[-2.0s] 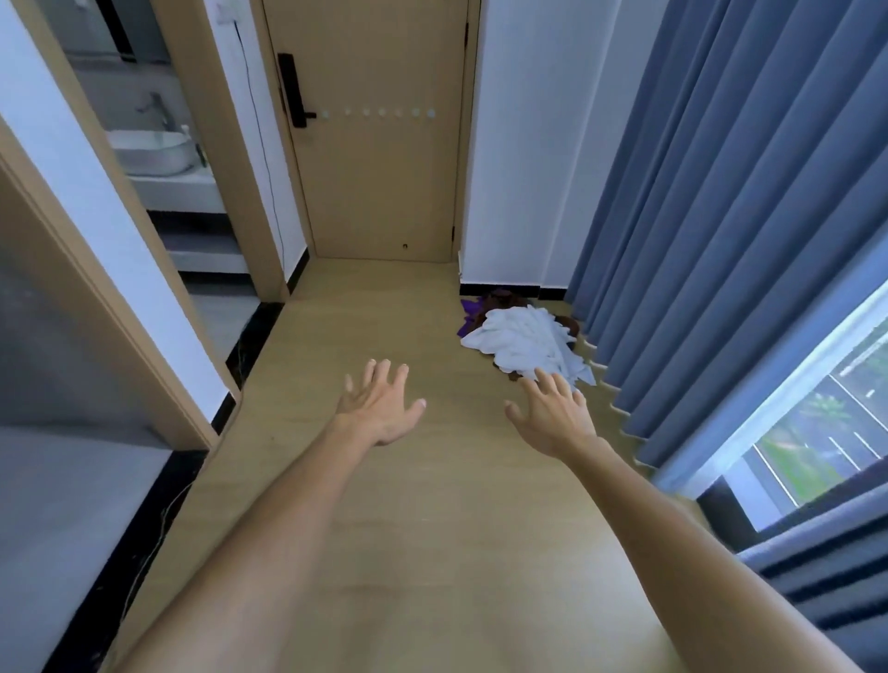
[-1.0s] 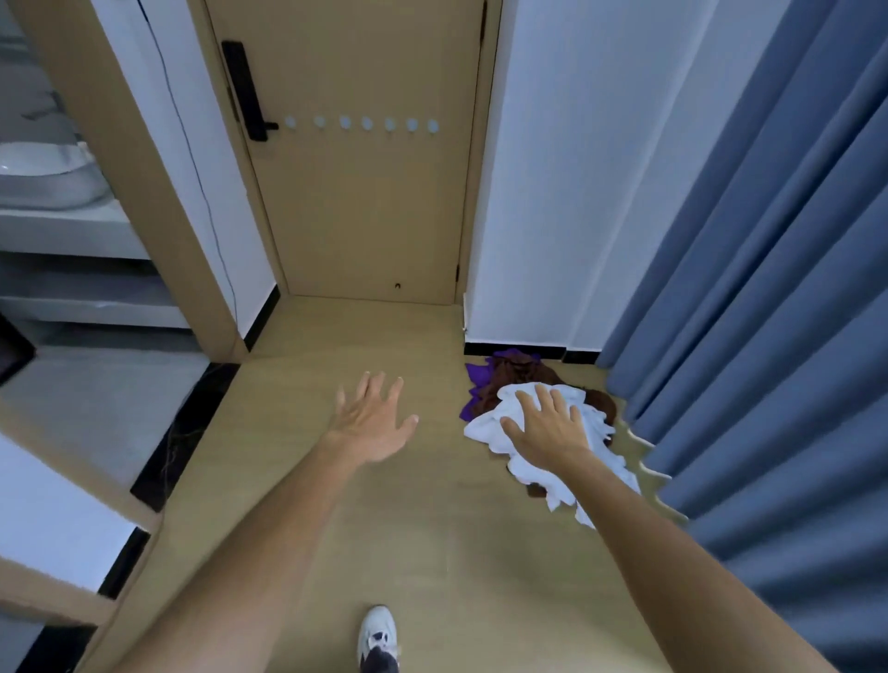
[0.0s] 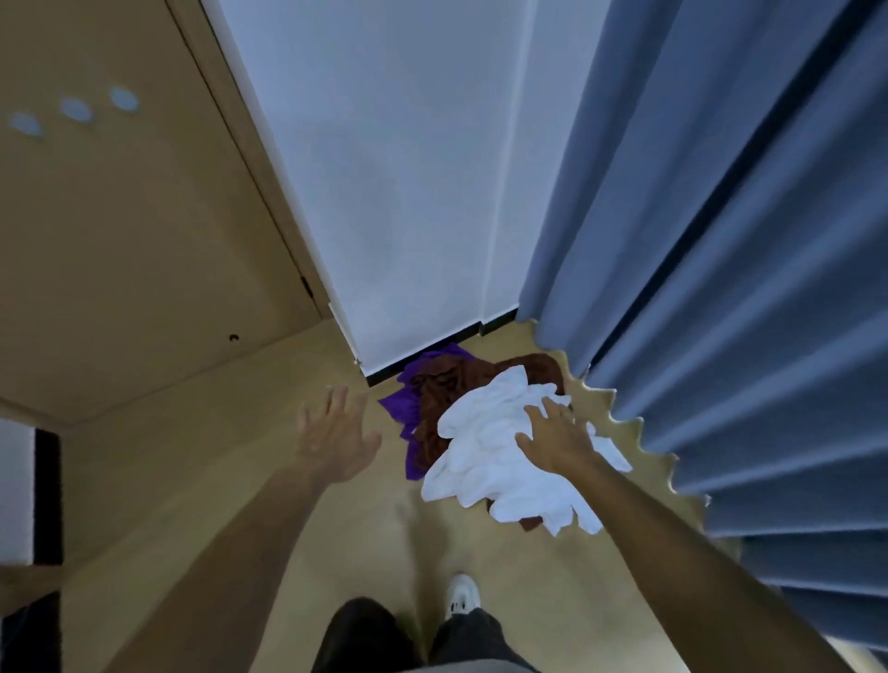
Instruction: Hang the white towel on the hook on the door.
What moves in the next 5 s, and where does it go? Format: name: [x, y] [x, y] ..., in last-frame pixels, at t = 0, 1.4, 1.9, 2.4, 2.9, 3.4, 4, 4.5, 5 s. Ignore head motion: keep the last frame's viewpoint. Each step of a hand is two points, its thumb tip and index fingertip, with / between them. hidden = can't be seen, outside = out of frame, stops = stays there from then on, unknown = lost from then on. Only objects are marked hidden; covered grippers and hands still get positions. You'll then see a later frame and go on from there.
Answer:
white towel: [497, 441] [505, 422] [478, 325] [396, 196] [145, 254] outside outside outside outside
left hand: [379, 425]/[365, 388] [452, 391]/[458, 381] [508, 226]/[524, 227] [337, 61]/[339, 69] outside outside outside outside outside
right hand: [517, 429]/[528, 402] [527, 403]/[524, 402] [532, 229]/[523, 224] [364, 63]/[357, 64] [28, 56]/[19, 64] outside outside outside outside

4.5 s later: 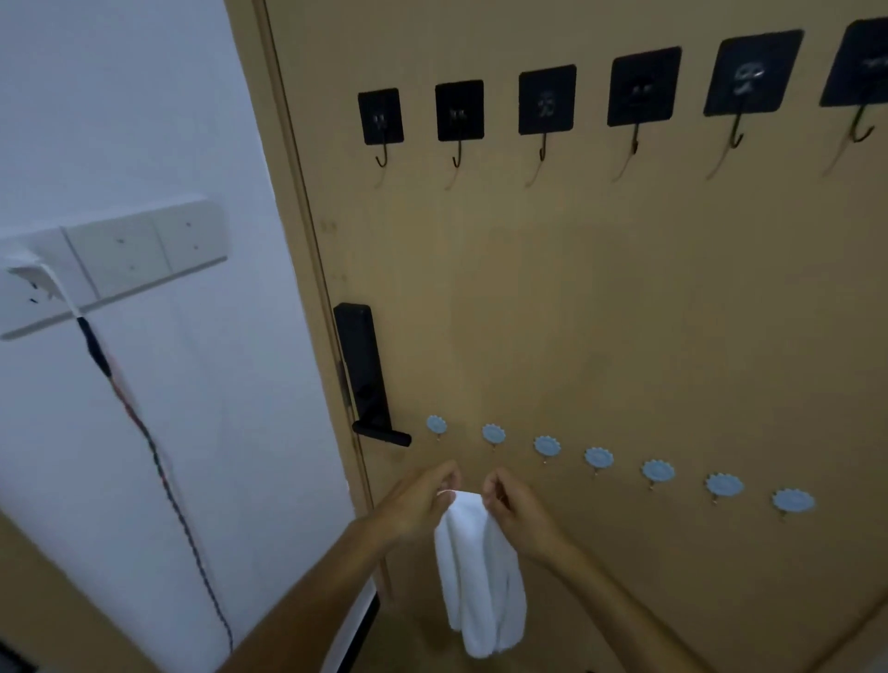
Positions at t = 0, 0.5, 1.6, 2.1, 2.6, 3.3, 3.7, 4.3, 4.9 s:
white towel: [479, 572] [449, 531] [446, 538] [439, 535] [442, 529] [444, 523] [433, 520] stops
left hand: [450, 490]/[456, 499] [414, 450]/[424, 450] [442, 445]/[442, 443] unknown
right hand: [489, 494]/[488, 505] [470, 453]/[459, 455] [443, 452]/[440, 445] [440, 455]/[437, 444] [438, 461]/[448, 451] [446, 469]/[455, 458] [579, 584]/[609, 576] unknown

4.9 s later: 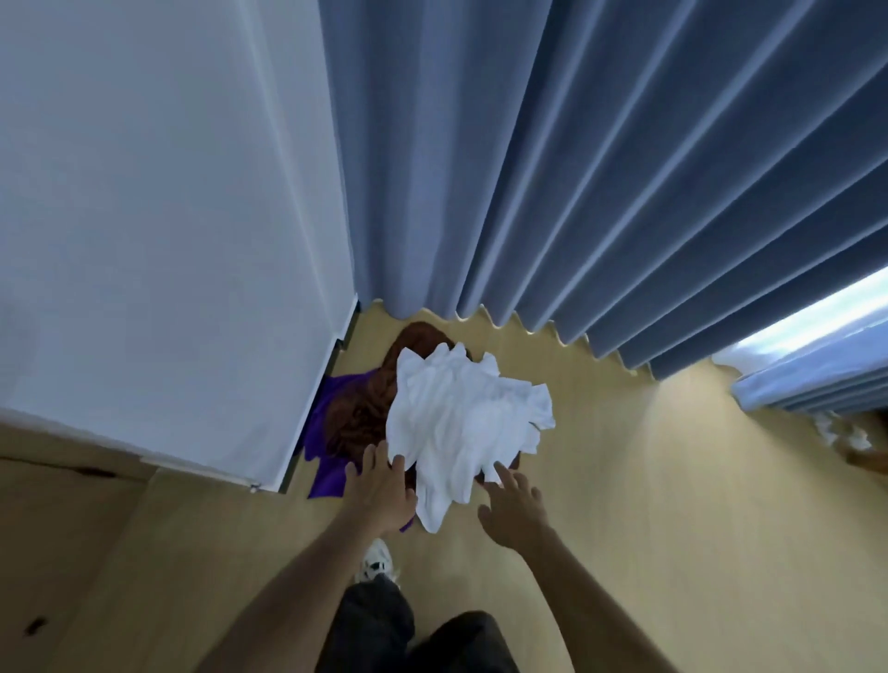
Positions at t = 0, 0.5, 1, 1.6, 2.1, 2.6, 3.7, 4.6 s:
white towel: [465, 423] [465, 423] [465, 423] [452, 423] [444, 410] [363, 420] outside outside
left hand: [412, 483]/[399, 452] [421, 454]/[408, 440] [430, 471]/[420, 463] [430, 464]/[420, 454] [423, 432]/[410, 420] [341, 338]/[346, 348] unknown
right hand: [479, 503]/[483, 476] [475, 445]/[475, 443] [467, 450]/[467, 450] [471, 443]/[469, 444] [461, 416]/[469, 408] [379, 313]/[376, 309] unknown

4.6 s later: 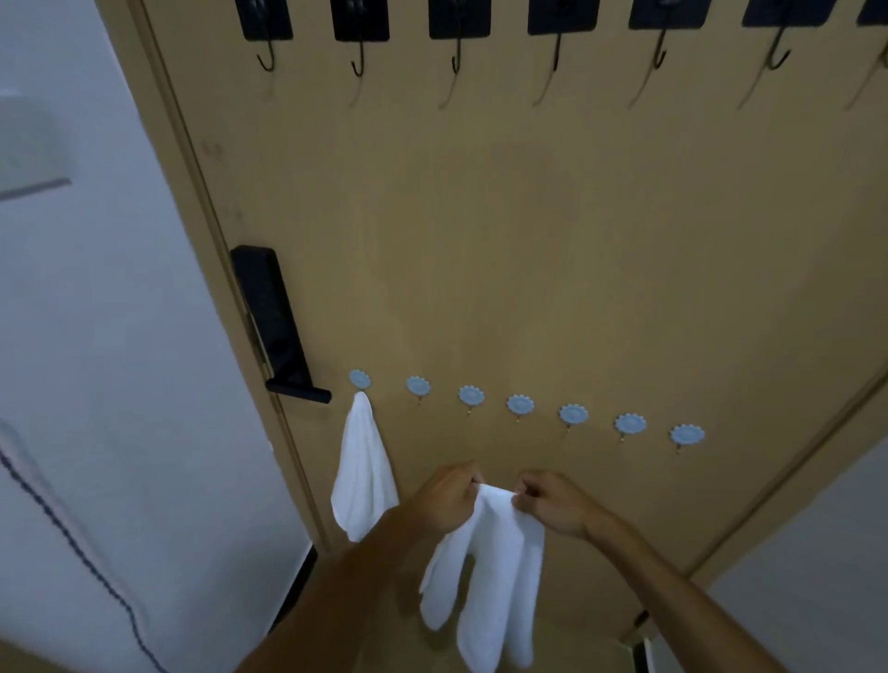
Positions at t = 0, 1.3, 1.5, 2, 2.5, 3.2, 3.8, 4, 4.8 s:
white towel: [488, 572] [413, 495] [412, 493] [411, 495] [414, 503] [418, 486] stops
left hand: [472, 482]/[479, 491] [417, 403]/[422, 405] [412, 403]/[409, 410] [411, 406]/[416, 406] [420, 418]/[421, 407] outside/[668, 642] outside outside outside
right hand: [516, 494]/[524, 503] [427, 418]/[421, 407] [417, 418]/[411, 409] [422, 424]/[424, 415] [428, 428]/[440, 421] outside unknown

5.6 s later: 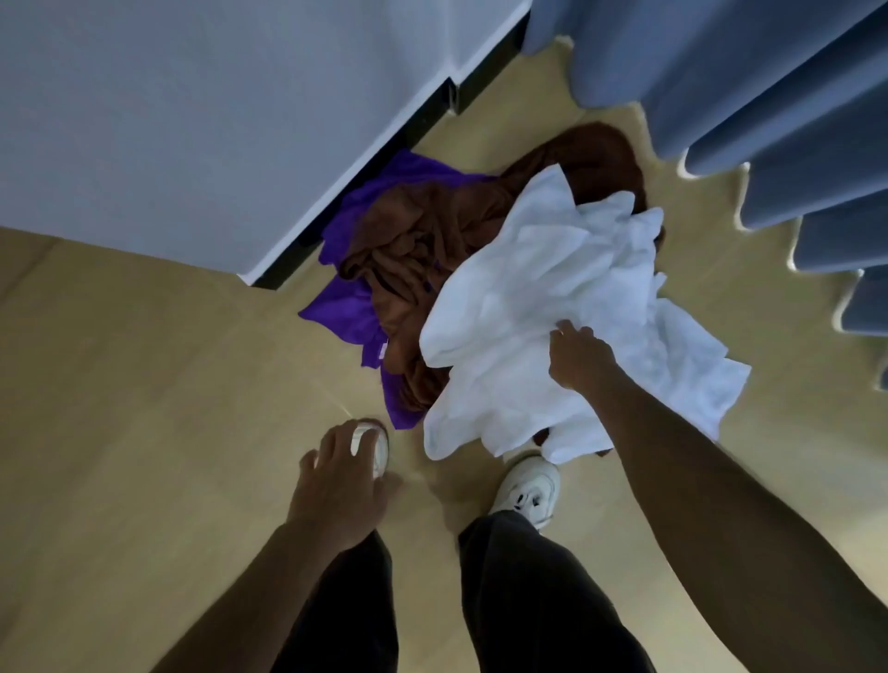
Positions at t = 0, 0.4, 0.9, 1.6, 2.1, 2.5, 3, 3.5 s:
white towel: [541, 326] [557, 336] hidden hidden hidden hidden hidden hidden
left hand: [389, 470]/[377, 420] [423, 463]/[412, 381] unknown
right hand: [562, 350]/[558, 335] [582, 410]/[557, 395] unknown

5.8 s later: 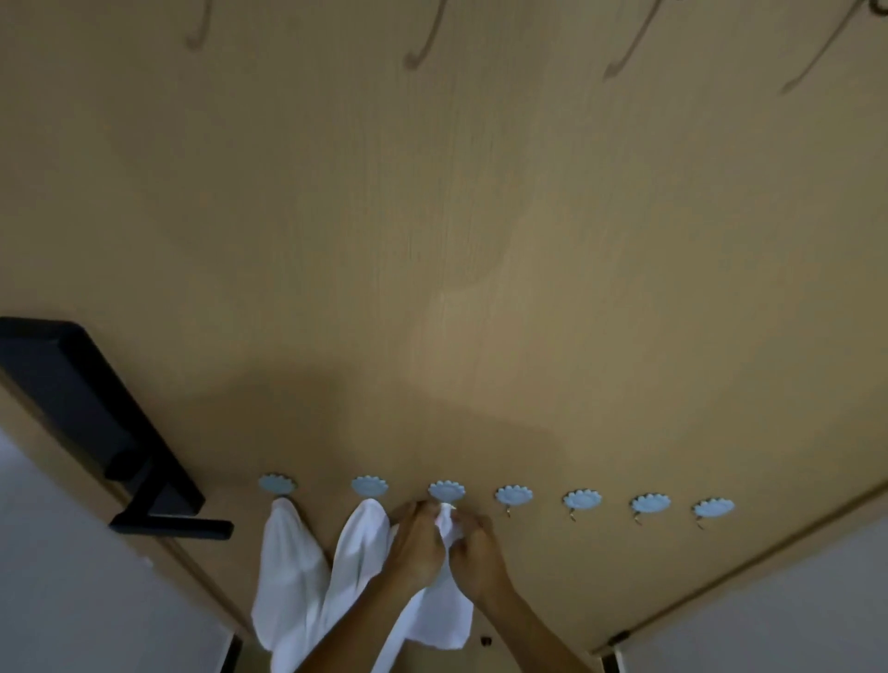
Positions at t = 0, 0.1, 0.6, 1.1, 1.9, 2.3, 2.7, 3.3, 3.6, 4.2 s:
white towel: [441, 597] [441, 596] [439, 606] [432, 602] [408, 557] [408, 557] hidden hidden hidden hidden
left hand: [434, 520]/[435, 495] [438, 522]/[440, 502] [441, 514]/[438, 523] [432, 527]/[431, 523] [580, 655]/[565, 622] outside unknown
right hand: [467, 537]/[455, 529] [467, 538]/[455, 516] [452, 529]/[438, 512] [446, 537]/[439, 518] outside/[611, 637] outside unknown

